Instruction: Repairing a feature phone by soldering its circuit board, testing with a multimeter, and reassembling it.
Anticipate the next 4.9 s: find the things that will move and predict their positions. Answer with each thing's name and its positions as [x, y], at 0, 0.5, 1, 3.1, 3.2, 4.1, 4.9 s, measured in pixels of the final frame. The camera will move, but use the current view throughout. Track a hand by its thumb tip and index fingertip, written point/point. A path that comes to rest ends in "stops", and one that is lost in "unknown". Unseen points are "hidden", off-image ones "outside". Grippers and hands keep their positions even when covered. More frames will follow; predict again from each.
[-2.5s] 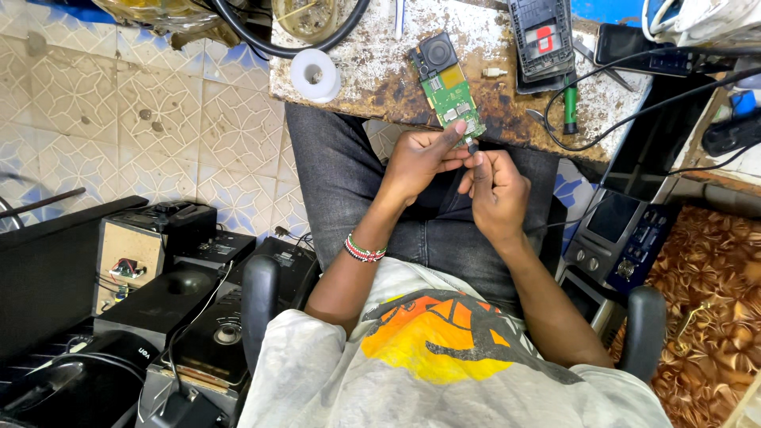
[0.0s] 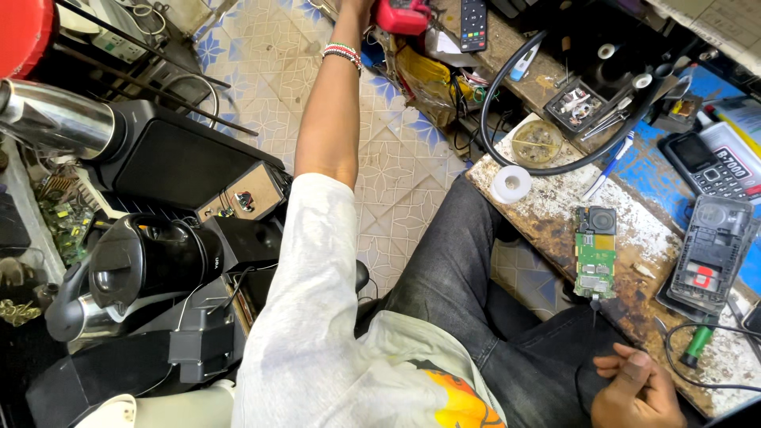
red digital multimeter: [403, 12] [394, 28] [386, 41] [493, 268] [494, 279] [488, 271] [488, 269]
right hand: [643, 348]/[617, 345] [603, 331]/[579, 333] [627, 347]/[602, 345] unknown

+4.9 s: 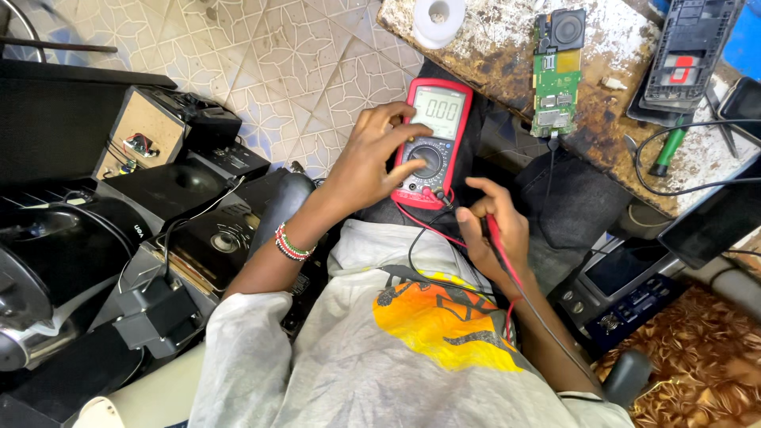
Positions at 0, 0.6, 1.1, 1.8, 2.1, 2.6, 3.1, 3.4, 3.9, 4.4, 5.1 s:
black multimeter probe: [486, 238] [473, 242] [458, 194] [490, 98] [494, 107] [497, 107] [499, 107] [499, 107] [503, 105] stops
red multimeter probe: [499, 244] [499, 204] [536, 223] [625, 121] [598, 112] [590, 109] stops
left hand: [425, 162]/[430, 133] [502, 249]/[507, 212] [515, 193]/[523, 180] [534, 89]/[521, 77] [539, 86]/[524, 80] [539, 83]/[522, 81] [539, 84]/[523, 80] [541, 82]/[522, 83] [541, 83]/[525, 78] stops
right hand: [462, 208]/[471, 181] [483, 208]/[512, 175] [518, 191]/[533, 176] [632, 103]/[630, 76] [594, 84]/[606, 73] [585, 82]/[594, 69] stops

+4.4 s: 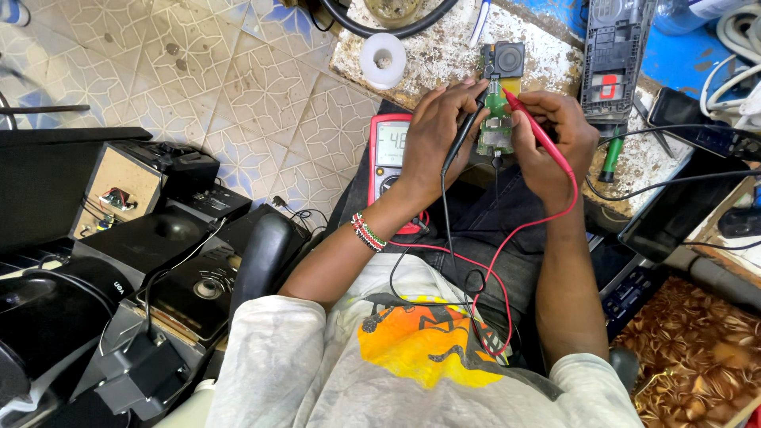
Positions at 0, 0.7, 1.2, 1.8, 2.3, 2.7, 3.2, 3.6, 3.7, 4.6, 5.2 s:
green phone circuit board with screen: [498, 99] [498, 99] [498, 99] [498, 99] [506, 108] [509, 106] [555, 177] [589, 221] [586, 218] [578, 231] [553, 223]
black multimeter probe: [464, 131] [463, 131] [446, 139] [433, 245] stops
red multimeter probe: [536, 127] [536, 127] [544, 180] [450, 275] stops
black charging cable: [496, 176] [496, 176] [496, 176] [504, 170] [511, 177] [502, 186] hidden hidden hidden hidden hidden
black plastic phone housing frame: [614, 59] [614, 59] [614, 59] [614, 59] [614, 59] [614, 59] [614, 59] [614, 59] [616, 53] [508, 109] [449, 167]
left hand: [486, 113]/[470, 110] [485, 114]/[471, 110] [481, 139]/[474, 119] [469, 194]/[477, 178] [502, 142]/[492, 169] [505, 137]/[500, 158] [531, 220]/[507, 231] [608, 56]/[576, 13] [617, 47]/[580, 2] [487, 85]/[487, 108] [428, 157]/[453, 116]
right hand: [520, 112]/[524, 98] [520, 111]/[525, 97] [529, 170]/[538, 148] [487, 179]/[508, 176] [504, 170]/[510, 173] [489, 176]/[498, 193] [587, 173]/[539, 138] [625, 222]/[578, 199] [620, 222]/[573, 201] [624, 244]/[565, 200] [567, 245]/[544, 188]

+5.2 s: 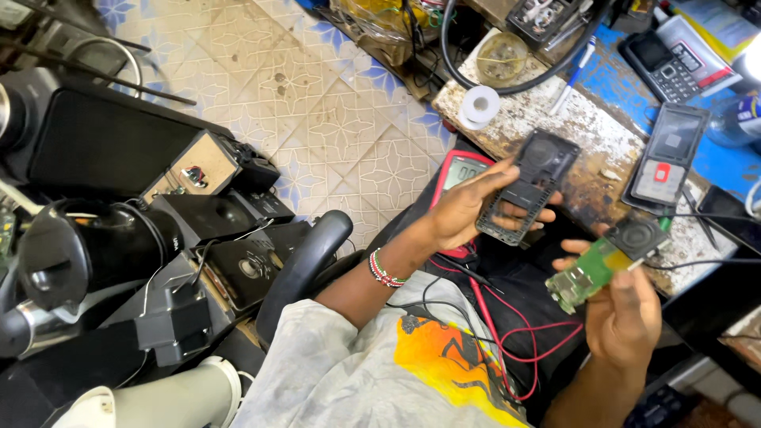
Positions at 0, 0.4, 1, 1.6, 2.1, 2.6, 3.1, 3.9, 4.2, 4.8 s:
green phone circuit board with screen: [606, 262] [582, 234] [554, 213] [554, 218] [537, 192] [539, 201] [557, 198] [541, 184] [536, 178] [532, 193]
black plastic phone housing frame: [528, 188] [525, 201] [533, 216] [539, 208] [519, 166] [520, 183] [537, 186] [515, 184] [512, 183] [535, 169]
left hand: [517, 172]/[539, 152] [509, 185]/[541, 194] [534, 200]/[558, 193] [546, 215]/[561, 193] [551, 210]/[559, 170] [552, 217]/[566, 178] [540, 230]/[566, 189] [538, 217]/[547, 174] [544, 209]/[542, 167] [550, 222]/[543, 171]
right hand: [621, 272]/[602, 232] [592, 239]/[585, 215] [538, 220]/[577, 197] [540, 226]/[588, 202] [562, 250]/[550, 231] [539, 246]/[526, 246] [551, 243]/[539, 245] [553, 232]/[594, 229] [536, 231]/[549, 223] [552, 230]/[555, 229]

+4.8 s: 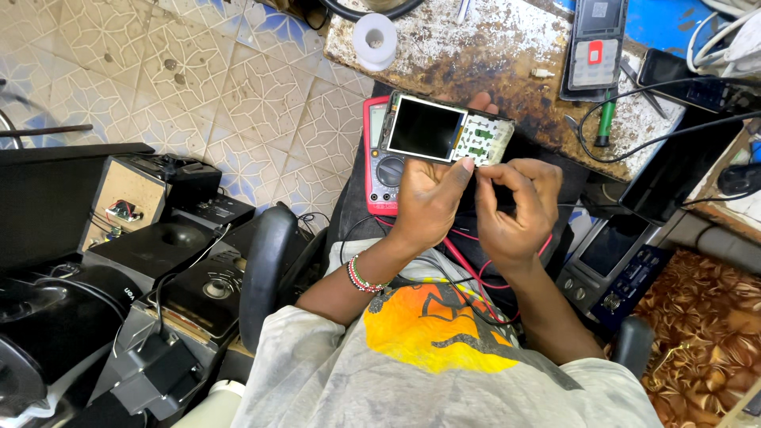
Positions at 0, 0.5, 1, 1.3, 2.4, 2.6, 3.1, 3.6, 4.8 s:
green phone circuit board with screen: [449, 132] [448, 135] [448, 134] [442, 131] [470, 137] [468, 137] [461, 131] [452, 131] [495, 108]
black plastic phone housing frame: [442, 105] [444, 107] [445, 107] [443, 105] [501, 126] [497, 128] [488, 121] [479, 121] [467, 101]
left hand: [478, 159]/[455, 102] [481, 156]/[457, 97] [475, 161]/[448, 100] [468, 152]/[458, 101] [471, 152]/[486, 125] [470, 153]/[485, 122] [468, 161]/[473, 114] [476, 158]/[470, 128] [474, 163]/[483, 127]
right hand: [483, 165]/[485, 165] [484, 163]/[488, 163] [486, 166]/[482, 170] [481, 177]/[495, 162] [476, 182]/[469, 168] [477, 182]/[467, 171] [473, 187]/[465, 169] [468, 185]/[456, 184] [491, 168]/[480, 165]

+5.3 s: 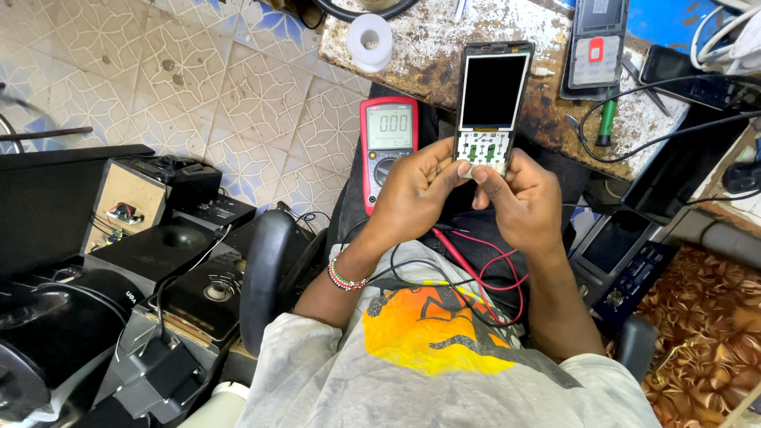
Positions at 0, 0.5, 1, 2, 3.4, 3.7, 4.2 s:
green phone circuit board with screen: [490, 113] [481, 116] [483, 118] [508, 115] [467, 168] [472, 172] [474, 168]
black plastic phone housing frame: [461, 105] [455, 111] [457, 113] [479, 101] [480, 147] [486, 154] [482, 142]
left hand: [464, 164]/[472, 135] [474, 162]/[463, 195] [471, 159]/[463, 202] [476, 181]/[465, 207] [435, 125]/[448, 120] [445, 132]/[459, 135] [443, 130]/[461, 122]
right hand: [479, 166]/[481, 190] [497, 163]/[481, 184] [496, 166]/[482, 193] [484, 181]/[477, 208] [432, 208]/[488, 132] [450, 187]/[490, 138] [451, 186]/[488, 145]

